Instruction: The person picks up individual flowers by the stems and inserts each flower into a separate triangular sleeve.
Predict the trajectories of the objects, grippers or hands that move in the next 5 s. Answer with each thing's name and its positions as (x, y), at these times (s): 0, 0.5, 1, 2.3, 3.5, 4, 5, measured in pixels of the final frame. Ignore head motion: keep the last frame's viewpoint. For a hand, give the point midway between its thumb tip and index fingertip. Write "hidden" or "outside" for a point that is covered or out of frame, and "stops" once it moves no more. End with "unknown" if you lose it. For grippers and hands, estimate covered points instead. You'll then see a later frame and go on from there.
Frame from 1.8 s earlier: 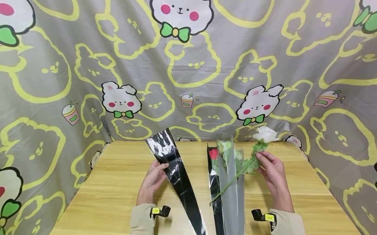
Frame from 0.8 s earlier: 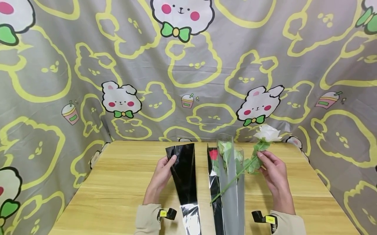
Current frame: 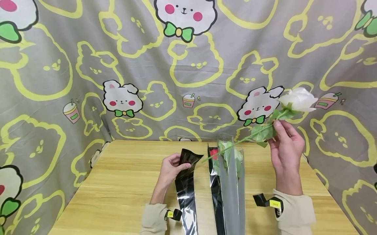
white rose with green stem: (297, 102) (275, 92) (245, 96) (246, 87) (208, 100) (212, 94) (199, 99)
left hand: (188, 163) (191, 164) (194, 165) (188, 163) (189, 158) (188, 157) (183, 152)
right hand: (277, 120) (257, 114) (233, 119) (234, 110) (208, 123) (212, 118) (201, 124)

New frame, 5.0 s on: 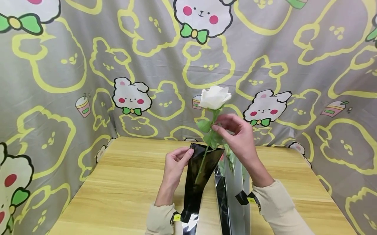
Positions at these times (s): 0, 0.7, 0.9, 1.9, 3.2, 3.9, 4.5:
white rose with green stem: (215, 99) (213, 106) (210, 111) (215, 123) (212, 118) stops
black triangular flower sleeve: (196, 181) (194, 181) (195, 181) (190, 179) (198, 174) (197, 173) (198, 170)
left hand: (194, 151) (196, 152) (197, 151) (200, 152) (201, 143) stops
right hand: (216, 124) (213, 129) (211, 134) (212, 145) (214, 140) (222, 127) (214, 135)

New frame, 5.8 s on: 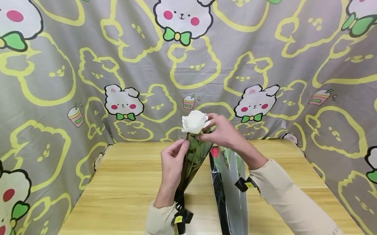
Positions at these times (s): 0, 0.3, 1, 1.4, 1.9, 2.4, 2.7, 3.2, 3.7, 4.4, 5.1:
white rose with green stem: (194, 123) (194, 123) (196, 124) (189, 118) (189, 118) (191, 112) (190, 115) (189, 115) (191, 118) (193, 115) (197, 118)
black triangular flower sleeve: (189, 169) (190, 169) (192, 171) (187, 164) (188, 162) (192, 156) (193, 158) (192, 159) (202, 160) (193, 154) (192, 162)
left hand: (189, 142) (190, 139) (188, 137) (179, 132) (178, 132) (175, 125) (175, 124) (174, 123) (182, 126) (180, 121) (179, 126)
right hand: (199, 137) (197, 135) (198, 137) (203, 123) (207, 129) (209, 124) (208, 126) (209, 127) (211, 128) (210, 125) (208, 128)

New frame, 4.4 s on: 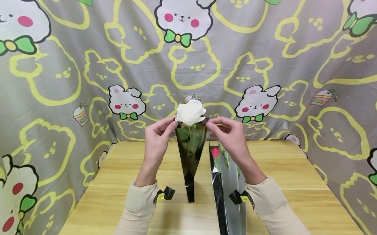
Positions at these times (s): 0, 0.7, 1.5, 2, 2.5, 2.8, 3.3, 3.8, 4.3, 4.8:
white rose with green stem: (191, 114) (195, 117) (192, 115) (193, 119) (196, 117) (196, 117) (197, 118) (200, 124) (202, 128) (202, 128)
black triangular flower sleeve: (190, 152) (189, 160) (189, 160) (186, 163) (191, 165) (191, 159) (191, 162) (190, 164) stops
left hand: (178, 120) (177, 125) (179, 125) (180, 126) (193, 132) (190, 129) (189, 128) (191, 131) (191, 131) (194, 132)
right hand: (207, 124) (206, 127) (202, 126) (200, 131) (203, 129) (208, 126) (211, 122) (209, 124) (206, 134) (202, 140)

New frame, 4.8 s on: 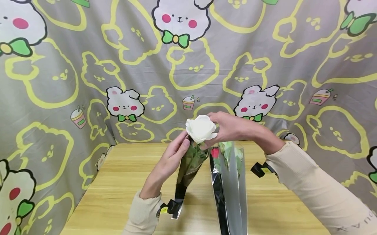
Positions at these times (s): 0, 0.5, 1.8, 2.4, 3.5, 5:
white rose with green stem: (201, 129) (199, 126) (189, 108) (188, 108) (192, 118) (192, 114)
black triangular flower sleeve: (189, 167) (190, 164) (187, 151) (180, 150) (178, 156) (191, 154)
left hand: (193, 133) (191, 134) (178, 118) (171, 115) (177, 120) (177, 118)
right hand: (201, 141) (200, 136) (206, 114) (206, 114) (202, 115) (206, 122)

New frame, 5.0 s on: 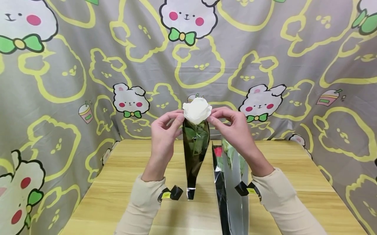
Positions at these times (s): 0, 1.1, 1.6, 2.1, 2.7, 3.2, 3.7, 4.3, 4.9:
white rose with green stem: (197, 112) (196, 112) (197, 109) (196, 106) (194, 109) (194, 108) (192, 103) (195, 100) (195, 102)
black triangular flower sleeve: (195, 151) (187, 155) (207, 159) (199, 147) (194, 149) (196, 148) (193, 142) (199, 139) (192, 142)
left hand: (182, 116) (183, 116) (194, 127) (188, 124) (181, 123) (179, 116) (177, 110) (179, 107) (177, 102)
right hand: (211, 120) (201, 122) (205, 114) (204, 115) (212, 112) (213, 111) (212, 106) (212, 102) (213, 102)

